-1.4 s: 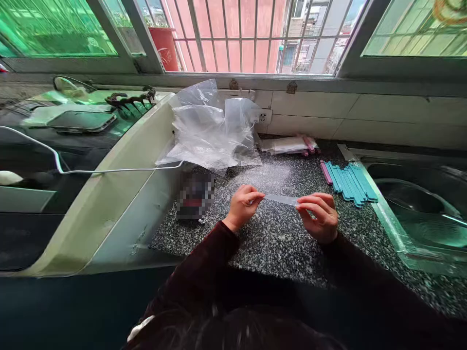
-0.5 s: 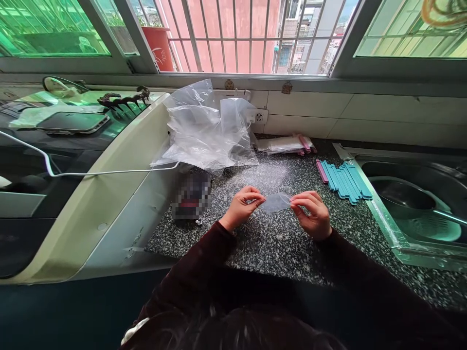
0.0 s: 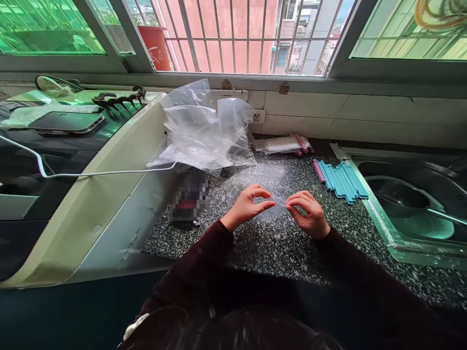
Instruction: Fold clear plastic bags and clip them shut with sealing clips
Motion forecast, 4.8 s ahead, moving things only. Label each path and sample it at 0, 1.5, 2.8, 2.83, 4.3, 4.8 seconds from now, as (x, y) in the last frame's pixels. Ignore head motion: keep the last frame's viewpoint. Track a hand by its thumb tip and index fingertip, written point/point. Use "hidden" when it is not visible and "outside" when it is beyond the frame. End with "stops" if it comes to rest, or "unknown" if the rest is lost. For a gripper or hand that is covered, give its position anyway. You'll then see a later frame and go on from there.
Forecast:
small clear plastic bag: (276, 208) (275, 219) (274, 220) (274, 220) (273, 219) (272, 215)
left hand: (275, 203)/(272, 200) (276, 205)/(273, 209) (274, 206)/(270, 210) (274, 206)/(270, 210) (273, 205)/(271, 208) (272, 202)/(269, 205)
right hand: (287, 206)/(287, 209) (279, 207)/(282, 211) (278, 208)/(281, 213) (278, 208)/(281, 213) (278, 207)/(281, 212) (281, 205)/(283, 209)

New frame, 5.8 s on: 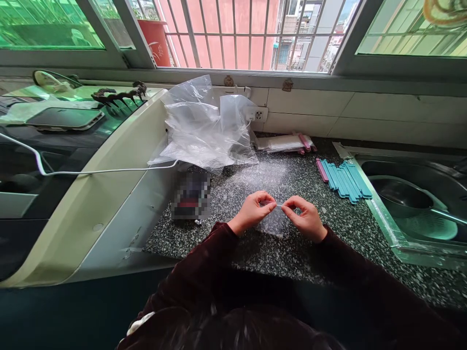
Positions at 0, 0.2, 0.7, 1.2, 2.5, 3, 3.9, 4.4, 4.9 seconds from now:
small clear plastic bag: (275, 218) (274, 216) (274, 217) (270, 214) (270, 205) (268, 203) (267, 204) (266, 206) (265, 208)
pink sealing clip: (322, 170) (322, 170) (322, 170) (322, 170) (322, 170) (320, 169) (314, 171) (299, 172) (285, 184)
left hand: (276, 204)/(274, 206) (275, 202)/(273, 205) (276, 205)/(273, 206) (273, 199)/(268, 201) (268, 195)/(265, 198) (266, 194)/(263, 198) (265, 192)/(264, 197) (265, 194)/(264, 199) (265, 196)/(266, 199)
right hand: (282, 206)/(284, 211) (284, 205)/(285, 210) (284, 206)/(286, 211) (278, 212)/(280, 217) (317, 177)/(317, 178) (321, 172)/(326, 171) (315, 175)/(321, 175) (304, 177)/(307, 179) (291, 188)/(293, 190)

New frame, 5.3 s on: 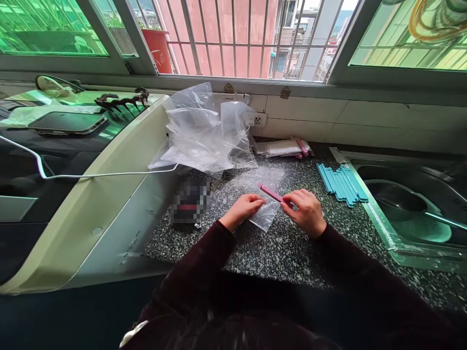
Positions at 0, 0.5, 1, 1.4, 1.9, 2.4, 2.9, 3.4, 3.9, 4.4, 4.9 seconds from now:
pink sealing clip: (273, 194) (269, 200) (270, 202) stops
left hand: (268, 202)/(267, 204) (264, 205)/(270, 205) (267, 199)/(264, 207) (268, 195)/(261, 209) (269, 197)/(264, 210) (264, 191)/(265, 208) stops
right hand: (281, 201)/(283, 202) (279, 206)/(280, 206) (279, 207)/(280, 206) (277, 208)/(279, 207) (275, 207)/(276, 206) (277, 207)/(276, 207) (276, 210)/(279, 209) (277, 212)/(280, 211) (278, 212)/(282, 209) stops

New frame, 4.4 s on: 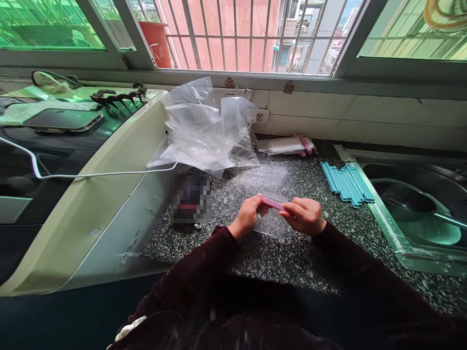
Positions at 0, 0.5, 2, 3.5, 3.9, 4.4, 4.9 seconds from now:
small clear plastic bag: (271, 218) (271, 216) (268, 214) (267, 210) (266, 210) (264, 208) (261, 206)
pink sealing clip: (274, 204) (274, 203) (276, 200) (281, 201) (284, 200) (288, 199) (290, 199)
left hand: (264, 192)/(264, 210) (263, 192)/(265, 208) (262, 188)/(265, 203) (258, 186)/(261, 199) (257, 184)/(259, 197) (255, 184)/(256, 196) (251, 182)/(253, 194)
right hand: (280, 212)/(284, 208) (281, 211)/(283, 207) (285, 206)/(286, 203) (292, 201)/(293, 202) (294, 200)/(296, 202) (296, 199)/(299, 202) (299, 198)/(300, 199)

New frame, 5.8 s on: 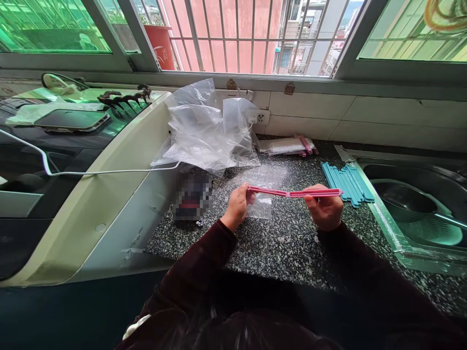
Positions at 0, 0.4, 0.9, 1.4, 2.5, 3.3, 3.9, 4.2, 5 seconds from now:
small clear plastic bag: (260, 202) (259, 201) (259, 201) (259, 202) (264, 204) (269, 208) (267, 208) stops
left hand: (249, 178)/(250, 190) (247, 177)/(248, 189) (246, 177)/(247, 189) (249, 178)/(252, 192) (262, 190)/(261, 195) (270, 196)/(270, 200) (267, 194)/(268, 200) (267, 192)/(267, 200) (262, 191)/(256, 197)
right hand: (305, 195)/(303, 195) (307, 193)/(303, 192) (306, 193)/(302, 191) (301, 196)/(299, 195) (290, 198)/(291, 197) (287, 200)/(287, 197) (287, 201)/(288, 200) (285, 203)/(286, 202) (284, 204)/(286, 203)

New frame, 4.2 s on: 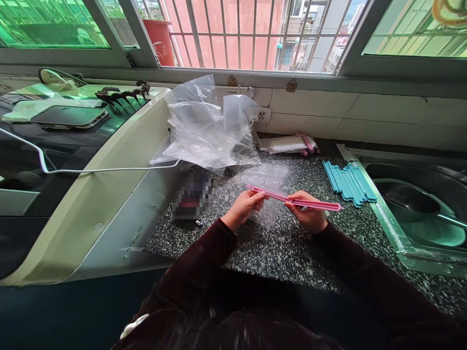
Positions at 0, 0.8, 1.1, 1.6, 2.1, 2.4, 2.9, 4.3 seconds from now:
pink sealing clip: (292, 200) (286, 198) (287, 197) (289, 197) (281, 197) (277, 196) (271, 196) (269, 198)
left hand: (268, 192)/(268, 199) (263, 190)/(257, 196) (264, 190)/(258, 196) (267, 192)/(262, 200) (269, 194)/(263, 203) (269, 194)/(263, 203) (269, 194)/(268, 203) (273, 199)/(268, 204)
right hand: (286, 203)/(287, 202) (285, 204)/(287, 202) (291, 198)/(292, 199) (293, 198)/(294, 199) (290, 201)/(291, 199) (287, 202)/(286, 199) (285, 203)/(281, 197) (280, 205)/(276, 202)

